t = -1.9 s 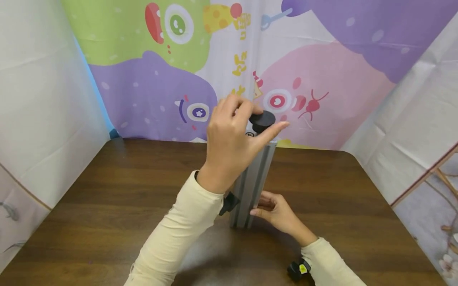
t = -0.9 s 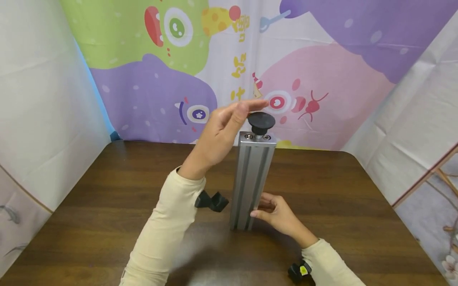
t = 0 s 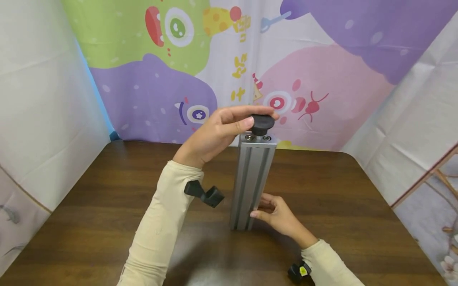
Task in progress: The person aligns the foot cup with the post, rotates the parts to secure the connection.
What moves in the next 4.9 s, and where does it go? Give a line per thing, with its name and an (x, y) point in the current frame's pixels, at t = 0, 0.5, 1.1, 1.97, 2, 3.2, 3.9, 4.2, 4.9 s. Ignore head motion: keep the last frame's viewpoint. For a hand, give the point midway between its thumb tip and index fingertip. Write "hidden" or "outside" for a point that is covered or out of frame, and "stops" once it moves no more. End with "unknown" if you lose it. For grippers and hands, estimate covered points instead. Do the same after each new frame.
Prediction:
left hand: (260, 118) (263, 115) (262, 120) (268, 124) (268, 124) (266, 126) (261, 121) (258, 118) (270, 129)

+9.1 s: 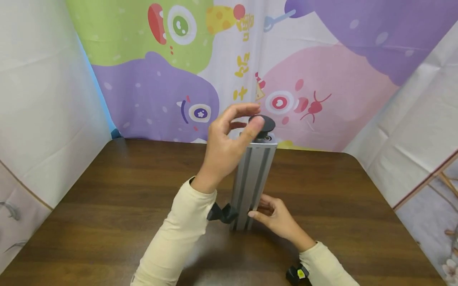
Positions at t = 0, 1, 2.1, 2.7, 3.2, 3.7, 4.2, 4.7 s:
left hand: (260, 118) (263, 116) (262, 116) (263, 115) (267, 123) (262, 119) (268, 126) (267, 121)

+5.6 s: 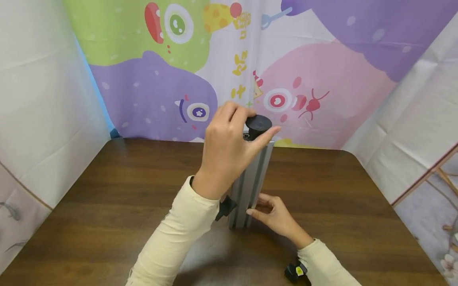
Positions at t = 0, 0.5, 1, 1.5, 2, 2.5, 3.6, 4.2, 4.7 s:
left hand: (264, 125) (259, 118) (263, 120) (259, 120) (256, 117) (262, 129) (260, 119) stops

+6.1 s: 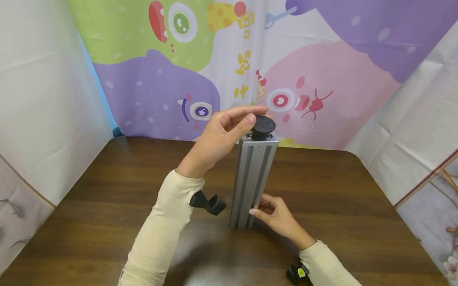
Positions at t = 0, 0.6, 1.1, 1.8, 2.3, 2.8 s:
black round foot cup: (263, 126) (261, 124) (243, 118) (180, 173) (181, 190) (182, 190)
silver aluminum post: (251, 183) (250, 182) (243, 178) (243, 185) (241, 190) (240, 192)
left hand: (260, 119) (266, 126) (247, 117) (182, 166) (184, 184) (185, 186)
right hand: (246, 202) (245, 202) (243, 211) (281, 181) (285, 182) (283, 188)

